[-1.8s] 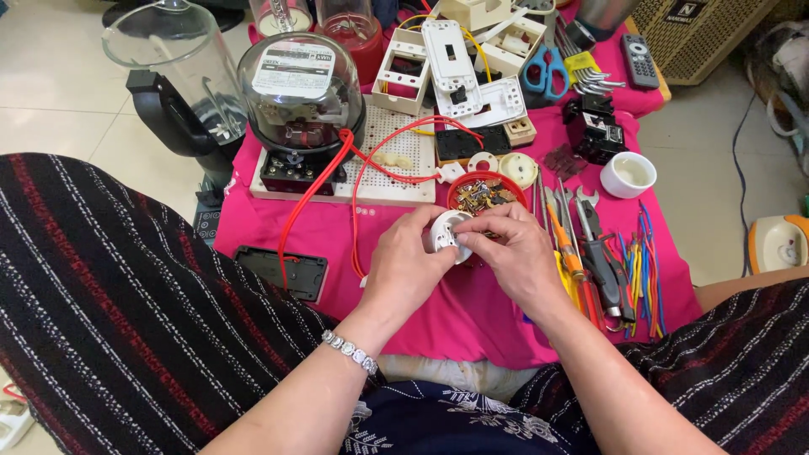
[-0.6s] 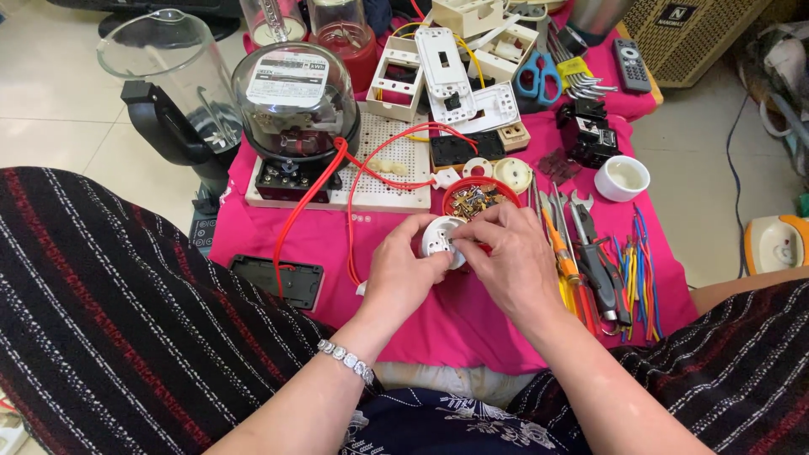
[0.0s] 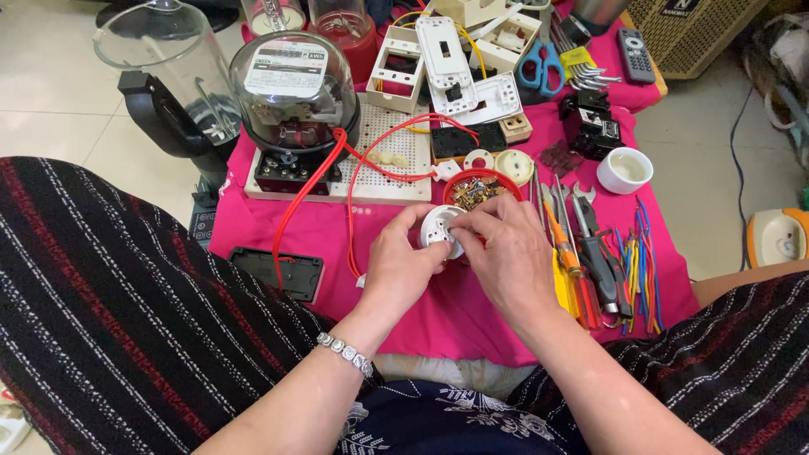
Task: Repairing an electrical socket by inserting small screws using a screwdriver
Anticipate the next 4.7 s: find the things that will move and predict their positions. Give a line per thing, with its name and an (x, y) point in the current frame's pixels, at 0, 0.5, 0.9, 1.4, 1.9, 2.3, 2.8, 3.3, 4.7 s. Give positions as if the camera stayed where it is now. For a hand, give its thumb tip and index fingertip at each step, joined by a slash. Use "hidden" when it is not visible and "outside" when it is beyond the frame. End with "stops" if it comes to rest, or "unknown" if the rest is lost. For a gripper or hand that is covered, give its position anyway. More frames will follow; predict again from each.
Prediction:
white round socket: (442, 231) (438, 228) (439, 229) (434, 230) (437, 230) (428, 212) (430, 219) (444, 226) (444, 226)
left hand: (445, 251)/(437, 213) (445, 246)/(434, 211) (446, 246)/(433, 213) (447, 231)/(433, 210) (449, 232)/(437, 209) (439, 207)/(428, 197) (442, 217)/(428, 198) (443, 237)/(437, 208) (438, 238)/(431, 209)
right hand: (458, 233)/(455, 228) (453, 229)/(451, 222) (453, 230)/(450, 226) (452, 239)/(444, 227) (478, 238)/(446, 226) (517, 209)/(477, 195) (465, 221)/(456, 202) (461, 234)/(455, 224) (530, 187)/(514, 184)

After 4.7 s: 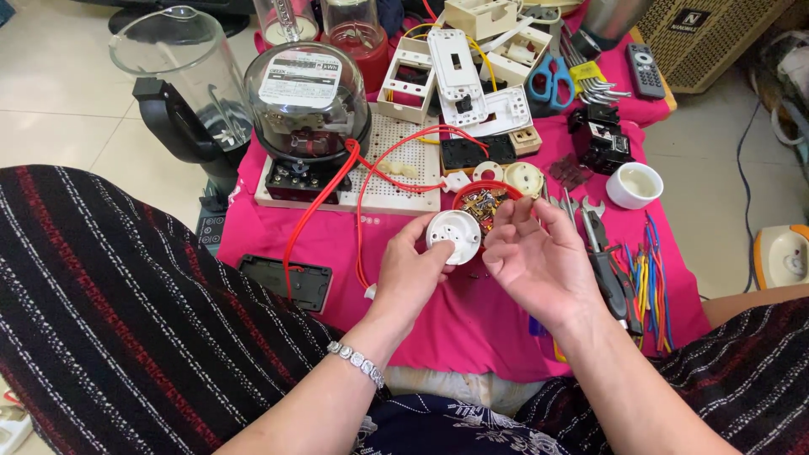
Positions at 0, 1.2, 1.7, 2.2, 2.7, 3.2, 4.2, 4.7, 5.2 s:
white round socket: (453, 236) (450, 234) (449, 244) (449, 260) stops
long screwdriver with clear red handle: (588, 292) (588, 292) (588, 292) (588, 292) (588, 292) (588, 292) (638, 297) (697, 255) (698, 259)
left hand: (447, 248)/(439, 219) (450, 237)/(439, 217) (443, 251)/(435, 232) (452, 226)/(454, 220) (449, 226)/(449, 218) (443, 219)/(445, 211) (442, 217)/(445, 211) (509, 255)/(518, 252) (561, 297)/(567, 305)
right hand: (540, 200)/(524, 197) (473, 236)/(472, 220) (473, 238)/(474, 220) (473, 235)/(482, 218) (563, 240)/(564, 232) (614, 278)/(626, 293) (611, 281)/(598, 259) (631, 254)/(622, 266) (617, 282)/(649, 276)

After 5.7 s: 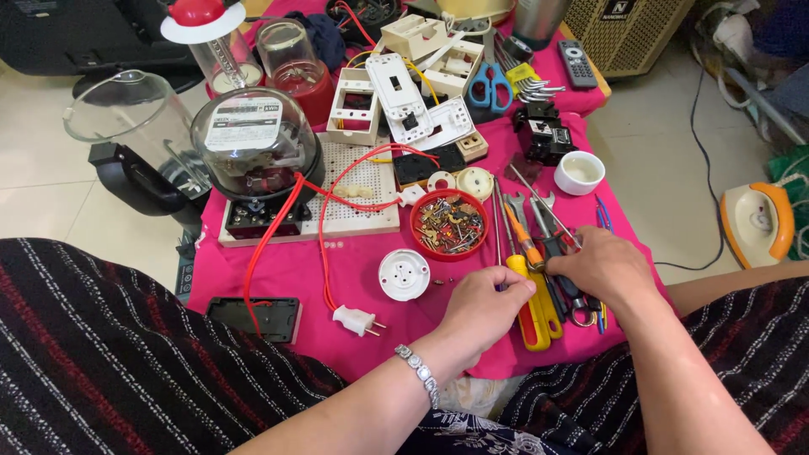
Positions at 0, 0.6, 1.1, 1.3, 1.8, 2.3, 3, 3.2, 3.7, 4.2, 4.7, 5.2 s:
long screwdriver with clear red handle: (579, 245) (581, 225) (579, 223) (562, 221) (510, 164) (473, 158) (561, 216) (557, 229) (552, 196) (556, 194) (572, 202) (565, 193)
dark translucent plastic cover: (523, 171) (523, 171) (523, 171) (523, 171) (500, 175) (470, 181) (433, 174) stops
black-handled tool: (556, 257) (553, 224) (553, 240) (545, 240) hidden hidden (556, 240) (556, 242) (538, 194) (533, 192) (540, 197) (534, 199)
left hand: (534, 290)/(534, 291) (555, 266)/(553, 268) (541, 264)/(543, 264) (538, 263)/(538, 262) (523, 265)/(524, 266) (523, 267)/(525, 269) (516, 274)/(515, 281) (529, 273)/(527, 278) (550, 252)/(548, 253) (546, 259)/(547, 260) (547, 272)/(547, 272) (555, 282)/(554, 281)
right hand: (551, 268)/(573, 262) (555, 242)/(571, 241) (556, 226)/(576, 227) (543, 217)/(563, 218) (532, 175)/(531, 177) (476, 169)/(476, 163) (566, 233)/(587, 234) (557, 247)/(580, 242) (544, 210)/(550, 196) (551, 213)/(552, 203) (566, 216)/(568, 206) (561, 210)/(565, 202)

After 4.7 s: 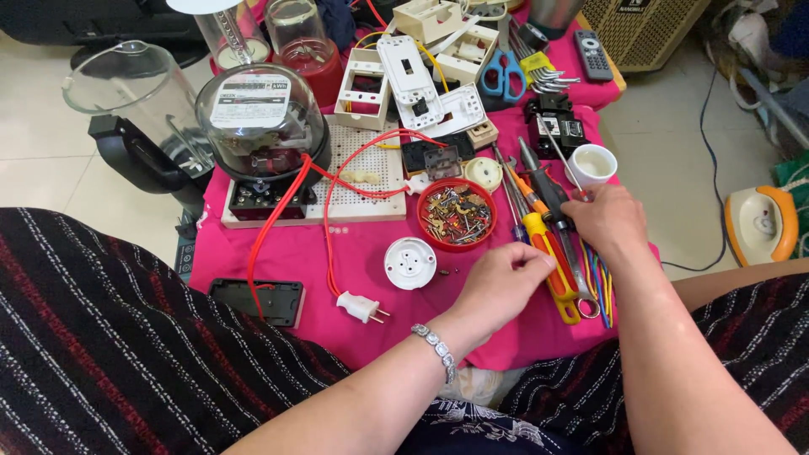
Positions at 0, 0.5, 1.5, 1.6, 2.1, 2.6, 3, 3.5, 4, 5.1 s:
long screwdriver with clear red handle: (584, 195) (578, 187) (596, 227) (592, 226) (588, 220) (579, 227) (582, 203) (488, 236) (479, 224) (431, 253)
small brass terminal with screw: hidden hidden hidden hidden hidden hidden hidden hidden (355, 191) (338, 180)
black-handled tool: (546, 190) (540, 191) (553, 237) (553, 238) (534, 233) stops
left hand: (552, 266)/(551, 266) (559, 276)/(558, 275) (549, 269)/(548, 274) (548, 269)/(546, 275) (543, 266)/(547, 267) (547, 265)/(550, 266) (513, 237)/(517, 239) (326, 183)/(344, 181) (345, 195)/(347, 185) (323, 181)/(339, 181)
right hand: (572, 210)/(574, 200) (567, 204)/(571, 196) (561, 246)/(595, 239) (558, 252)/(597, 238) (561, 242)/(583, 225) (554, 244)/(573, 234) (560, 214)/(583, 219) (504, 239)/(481, 236) (474, 230)/(464, 223) (437, 261)/(420, 255)

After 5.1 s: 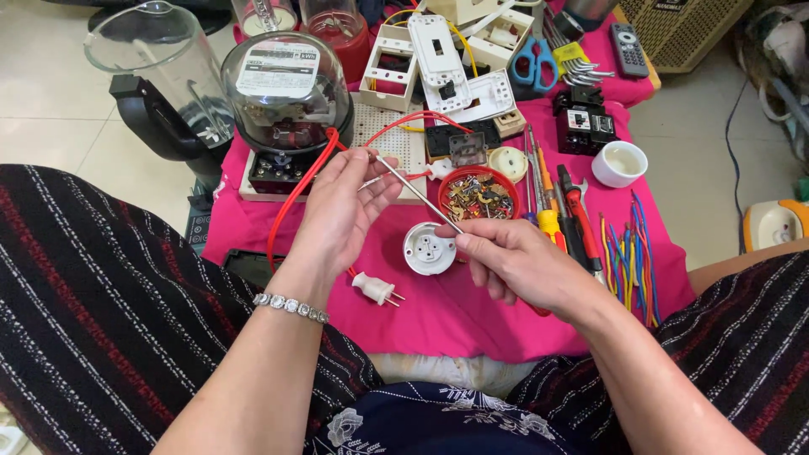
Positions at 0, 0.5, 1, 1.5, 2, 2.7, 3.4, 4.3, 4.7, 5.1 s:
long screwdriver with clear red handle: (460, 233) (477, 236) (473, 235) (484, 243) (483, 245) (487, 225) (485, 234) (481, 234) stops
small brass terminal with screw: (372, 152) (384, 166) (383, 155) (386, 158) (362, 151) (371, 163) (382, 170) (394, 177) hidden hidden
left hand: (358, 151)/(373, 153) (373, 159)/(387, 163) (374, 150)/(389, 154) (379, 151)/(391, 151) (353, 148)/(362, 145) (363, 155)/(371, 158) (375, 162)/(383, 163) (388, 171)/(396, 172) (391, 173)/(401, 174) (397, 174)/(407, 177)
right hand: (467, 240)/(448, 234) (482, 247)/(465, 246) (477, 241)/(464, 255) (478, 251)/(462, 250) (484, 256)/(455, 229) (496, 233)/(478, 238) (495, 243)/(487, 259) (490, 239)/(478, 252) (488, 238)/(480, 250) (484, 236)/(475, 246)

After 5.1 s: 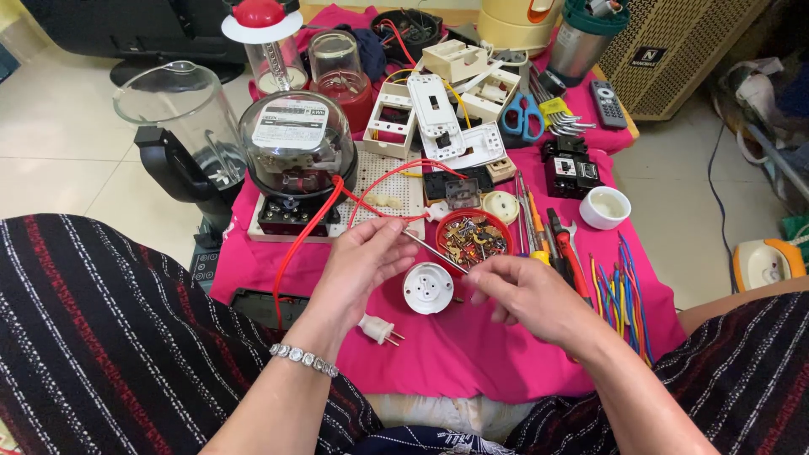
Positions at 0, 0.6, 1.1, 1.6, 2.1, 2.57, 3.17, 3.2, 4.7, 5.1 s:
white round socket: (427, 288) (427, 288) (427, 288) (427, 288) (427, 288) (427, 288) (429, 287) (429, 286) (436, 268) (431, 261)
long screwdriver with clear red handle: (470, 273) (470, 274) (496, 272) (500, 279) (506, 279) stops
left hand: (395, 221)/(404, 223) (400, 226)/(409, 228) (406, 230)/(411, 228) (457, 274)/(462, 263) (458, 262)/(463, 251) (428, 261)/(420, 240) (433, 316)/(422, 261) (434, 315)/(423, 262) (448, 276)/(433, 255) (445, 264)/(433, 258)
right hand: (478, 279)/(469, 288) (478, 278)/(469, 287) (472, 275)/(463, 277) (471, 267)/(464, 276) (470, 261)/(463, 262) (481, 261)/(476, 259) (477, 262)/(470, 259) stops

